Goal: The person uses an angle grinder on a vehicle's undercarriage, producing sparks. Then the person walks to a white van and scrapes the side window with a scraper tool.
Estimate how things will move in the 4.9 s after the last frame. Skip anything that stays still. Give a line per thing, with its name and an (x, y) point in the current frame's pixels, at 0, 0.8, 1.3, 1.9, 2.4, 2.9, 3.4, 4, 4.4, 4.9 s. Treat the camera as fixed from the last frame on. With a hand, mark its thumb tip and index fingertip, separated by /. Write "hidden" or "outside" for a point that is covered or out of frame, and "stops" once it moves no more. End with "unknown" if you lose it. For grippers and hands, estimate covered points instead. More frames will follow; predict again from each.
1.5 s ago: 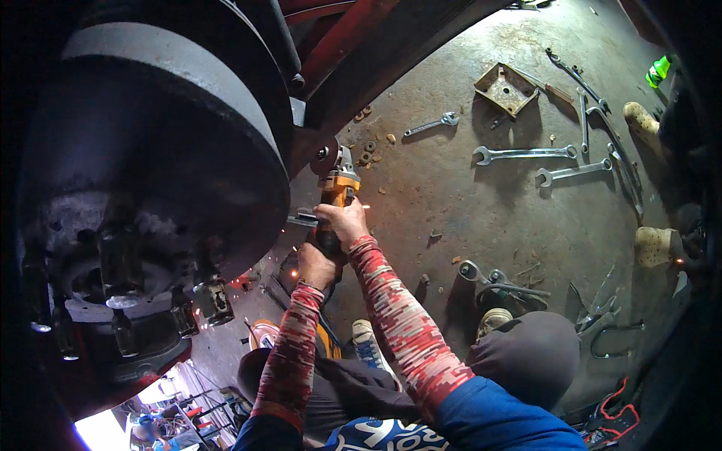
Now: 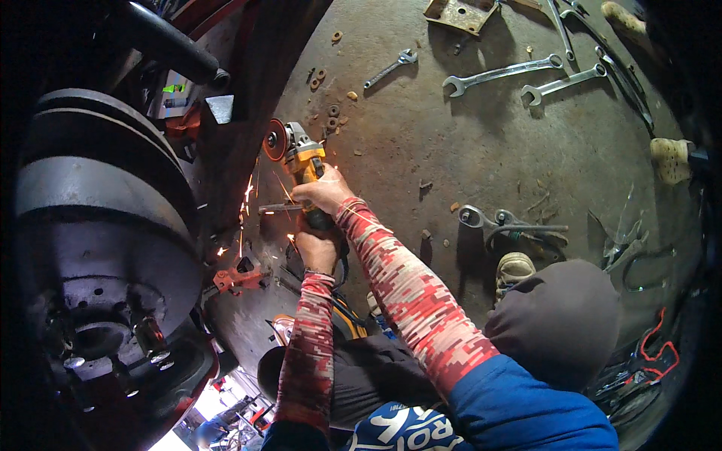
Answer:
left hand: (333, 223)/(312, 213) (332, 227)/(316, 221) (329, 228)/(306, 220) (332, 228)/(314, 221) (345, 227)/(326, 221) (342, 221)/(322, 211) (345, 214)/(322, 206) (354, 205)/(326, 200) (353, 206)/(324, 200) (355, 211)/(327, 197)
right hand: (293, 192)/(309, 173) (296, 196)/(309, 182) (288, 199)/(295, 182) (294, 196)/(305, 178) (301, 197)/(319, 179) (300, 194)/(323, 174) (301, 192)/(316, 170) (307, 188)/(314, 165) (304, 191)/(314, 166) (309, 191)/(327, 161)

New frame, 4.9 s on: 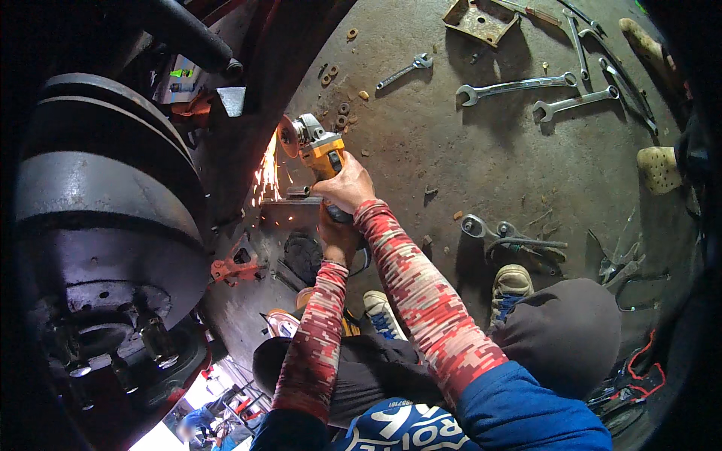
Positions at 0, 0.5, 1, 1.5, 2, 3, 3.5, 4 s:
yellow and black angle grinder: (326, 162) (319, 169) (316, 176) (315, 173) (319, 173) (317, 173) (322, 166) (323, 171)
left hand: (359, 212)/(331, 195) (347, 224)/(321, 214) (342, 226)/(313, 216) (336, 226)/(311, 215) (347, 231)/(320, 216) (345, 234)/(321, 217) (356, 218)/(333, 205) (350, 225)/(329, 218)
right hand: (314, 188)/(334, 159) (303, 191)/(317, 172) (301, 197)/(308, 180) (296, 193)/(305, 177) (301, 195)/(318, 177) (298, 194)/(321, 176) (309, 189)/(330, 165) (307, 194)/(319, 175)

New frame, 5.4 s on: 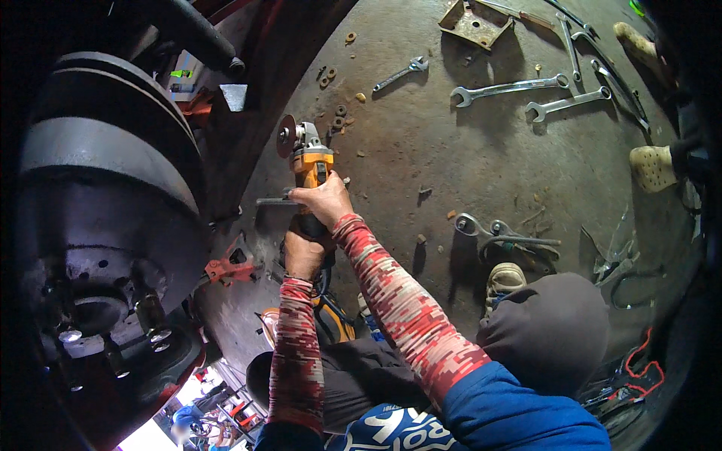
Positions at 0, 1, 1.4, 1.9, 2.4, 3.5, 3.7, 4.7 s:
yellow and black angle grinder: (312, 173) (344, 195) (340, 198) (386, 197) (391, 221) (299, 370) (288, 380) (358, 325)
left hand: (336, 230)/(316, 213) (347, 263)/(323, 240) (347, 263)/(328, 246) (401, 261)/(395, 248) (428, 275)/(415, 266) (360, 389)/(354, 376) (345, 405)/(338, 389) (296, 388)/(295, 385)
right hand: (292, 193)/(317, 178) (325, 203)/(333, 201) (323, 208)/(329, 206) (390, 200)/(382, 206) (378, 254)/(384, 244) (311, 398)/(305, 367) (295, 403)/(296, 378) (362, 343)/(372, 330)

